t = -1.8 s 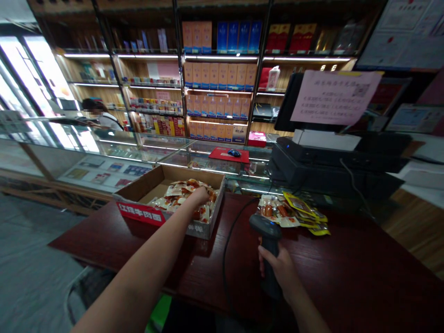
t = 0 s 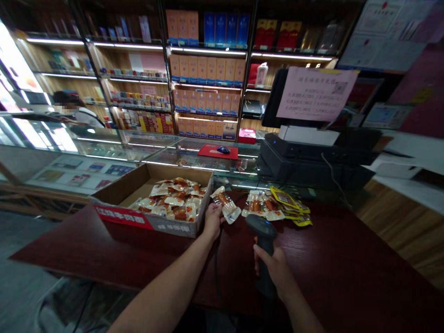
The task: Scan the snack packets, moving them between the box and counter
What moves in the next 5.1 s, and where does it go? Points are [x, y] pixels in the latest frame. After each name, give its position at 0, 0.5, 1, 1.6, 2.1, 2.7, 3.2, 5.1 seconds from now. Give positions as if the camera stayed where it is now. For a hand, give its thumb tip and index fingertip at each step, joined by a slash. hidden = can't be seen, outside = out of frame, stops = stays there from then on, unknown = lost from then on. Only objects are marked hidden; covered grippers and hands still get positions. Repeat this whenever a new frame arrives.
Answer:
black handheld barcode scanner: [264, 241] [298, 237] [305, 236] [266, 234] [251, 233] [257, 236] [251, 244] [308, 237]
white and orange snack packet: [225, 204] [261, 198] [267, 201] [263, 203] [263, 203] [263, 203] [263, 203] hidden
white and orange snack packet: hidden hidden hidden hidden [186, 202] [219, 201] [224, 207] hidden
left hand: [223, 205]/[219, 207] [258, 196]/[255, 196] [265, 200]/[261, 196] [227, 193]/[227, 193] [184, 205]/[182, 205] [214, 190]/[213, 190] [219, 200]/[218, 198] unknown
right hand: [254, 243]/[256, 241] [285, 236]/[286, 234] [293, 235]/[292, 233] [256, 236]/[258, 234] [241, 235]/[244, 232] [246, 238]/[249, 234] [242, 249]/[245, 249] [297, 237]/[296, 236]

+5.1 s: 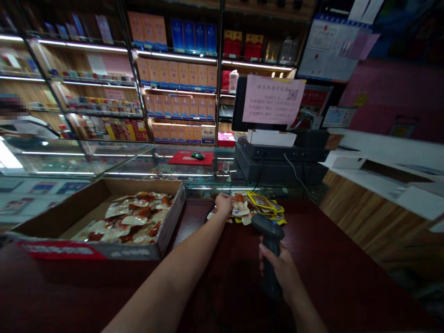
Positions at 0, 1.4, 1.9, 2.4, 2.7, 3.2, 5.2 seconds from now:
black handheld barcode scanner: [271, 240] [217, 249] [221, 256] [229, 262] [229, 261] [260, 245] [223, 243]
white and orange snack packet: hidden [138, 204] [180, 236] [187, 238] [187, 238] [218, 210] hidden
right hand: [259, 243]/[261, 241] [205, 256]/[211, 249] [208, 267]/[212, 261] [216, 274]/[220, 267] [217, 272]/[220, 266] [247, 249]/[251, 245] [209, 250]/[216, 243]

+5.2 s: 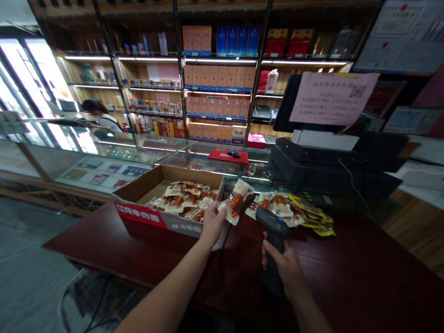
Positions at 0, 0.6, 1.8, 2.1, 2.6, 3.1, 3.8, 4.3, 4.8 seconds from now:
black handheld barcode scanner: [275, 236] [284, 242] [325, 236] [331, 240] [286, 238] [264, 239] [266, 240] [274, 241] [271, 241]
white and orange snack packet: [236, 201] [240, 217] [273, 201] [272, 201] [270, 204] hidden hidden hidden hidden
white and orange snack packet: hidden hidden hidden hidden hidden hidden [207, 186] [224, 210] [225, 211]
left hand: [226, 207]/[219, 212] [229, 221]/[223, 227] [267, 201]/[261, 206] [272, 210]/[265, 210] [256, 204]/[249, 209] [191, 194]/[195, 190] [197, 191]/[193, 190] [205, 219]/[204, 222] [205, 218]/[205, 221]
right hand: [263, 239]/[265, 235] [271, 243]/[273, 241] [311, 234]/[311, 234] [316, 239]/[314, 236] [275, 239]/[276, 236] [253, 240]/[257, 238] [255, 244]/[258, 240] [262, 245]/[263, 240] [260, 245]/[262, 242]

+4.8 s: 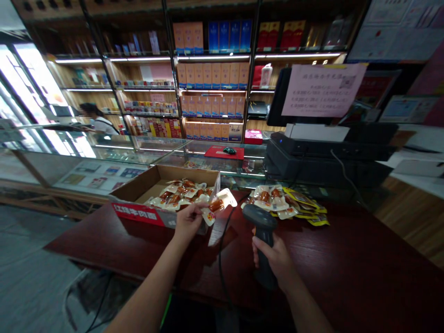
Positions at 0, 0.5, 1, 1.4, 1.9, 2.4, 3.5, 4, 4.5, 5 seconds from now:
black handheld barcode scanner: [263, 231] [280, 227] [325, 226] [312, 227] [256, 201] [260, 208] [266, 205] [274, 201] [317, 209] [314, 212]
white and orange snack packet: [218, 205] [228, 196] [277, 193] [275, 194] hidden hidden hidden hidden hidden hidden
white and orange snack packet: hidden hidden hidden hidden [189, 183] [194, 180] [229, 186] [229, 186] [276, 189] [280, 193]
left hand: [200, 214]/[200, 217] [214, 205]/[213, 207] [267, 199]/[272, 196] [255, 195]/[262, 194] [191, 177]/[187, 183] [195, 180]/[189, 181] [216, 189]/[217, 191] [217, 188]/[217, 190] [267, 190]/[268, 192] [274, 188]/[268, 185]
right hand: [252, 235]/[254, 233] [269, 229]/[271, 227] [311, 225]/[312, 224] [301, 226]/[301, 225] [248, 202]/[248, 202] [252, 210]/[253, 216] [258, 206]/[259, 213] [266, 201]/[267, 207] [304, 205]/[306, 206] [302, 208]/[303, 212]

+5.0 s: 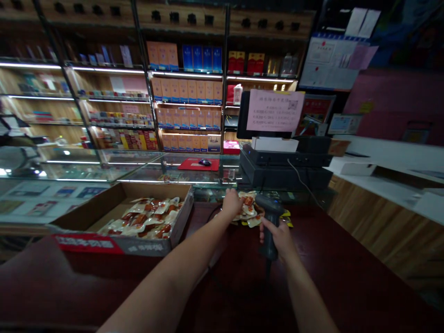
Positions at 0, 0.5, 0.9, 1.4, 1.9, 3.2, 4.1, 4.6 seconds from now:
black handheld barcode scanner: [271, 218] [228, 214] [230, 218] [229, 218] [231, 217] [231, 219] [249, 209] [225, 217]
white and orange snack packet: hidden hidden [154, 209] [155, 191] [198, 207] [195, 207] [219, 208] hidden
left hand: [242, 199]/[238, 196] [161, 202]/[164, 199] [149, 211]/[157, 207] [159, 197]/[156, 195] [206, 205]/[201, 202] [198, 205]/[197, 203] [220, 207]/[216, 206] [162, 206]/[158, 205]
right hand: [260, 217]/[263, 219] [219, 213]/[223, 215] [222, 220]/[225, 224] [222, 220]/[225, 225] [223, 219]/[226, 224] [223, 220]/[227, 222] [240, 207]/[245, 211] [216, 217]/[220, 222]

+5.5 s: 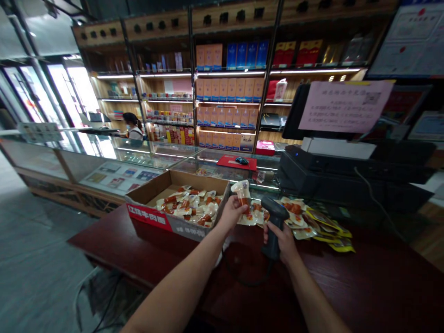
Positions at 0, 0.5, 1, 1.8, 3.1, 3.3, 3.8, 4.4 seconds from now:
black handheld barcode scanner: [275, 219] [270, 223] [271, 223] [303, 217] [264, 226] stops
white and orange snack packet: [242, 198] [238, 210] [238, 211] [264, 208] hidden hidden hidden hidden
white and orange snack packet: hidden hidden hidden hidden [190, 203] [191, 203] [220, 193] [233, 213]
left hand: [246, 205]/[240, 199] [242, 215]/[238, 207] [243, 215]/[240, 207] [264, 211]/[262, 206] [194, 207]/[188, 205] [189, 208]/[187, 205] [221, 195]/[217, 191] [236, 214]/[232, 211]
right hand: [266, 222]/[267, 228] [261, 224]/[263, 230] [262, 224]/[264, 229] [292, 212]/[296, 216] [257, 228]/[259, 229] [258, 227]/[260, 230] stops

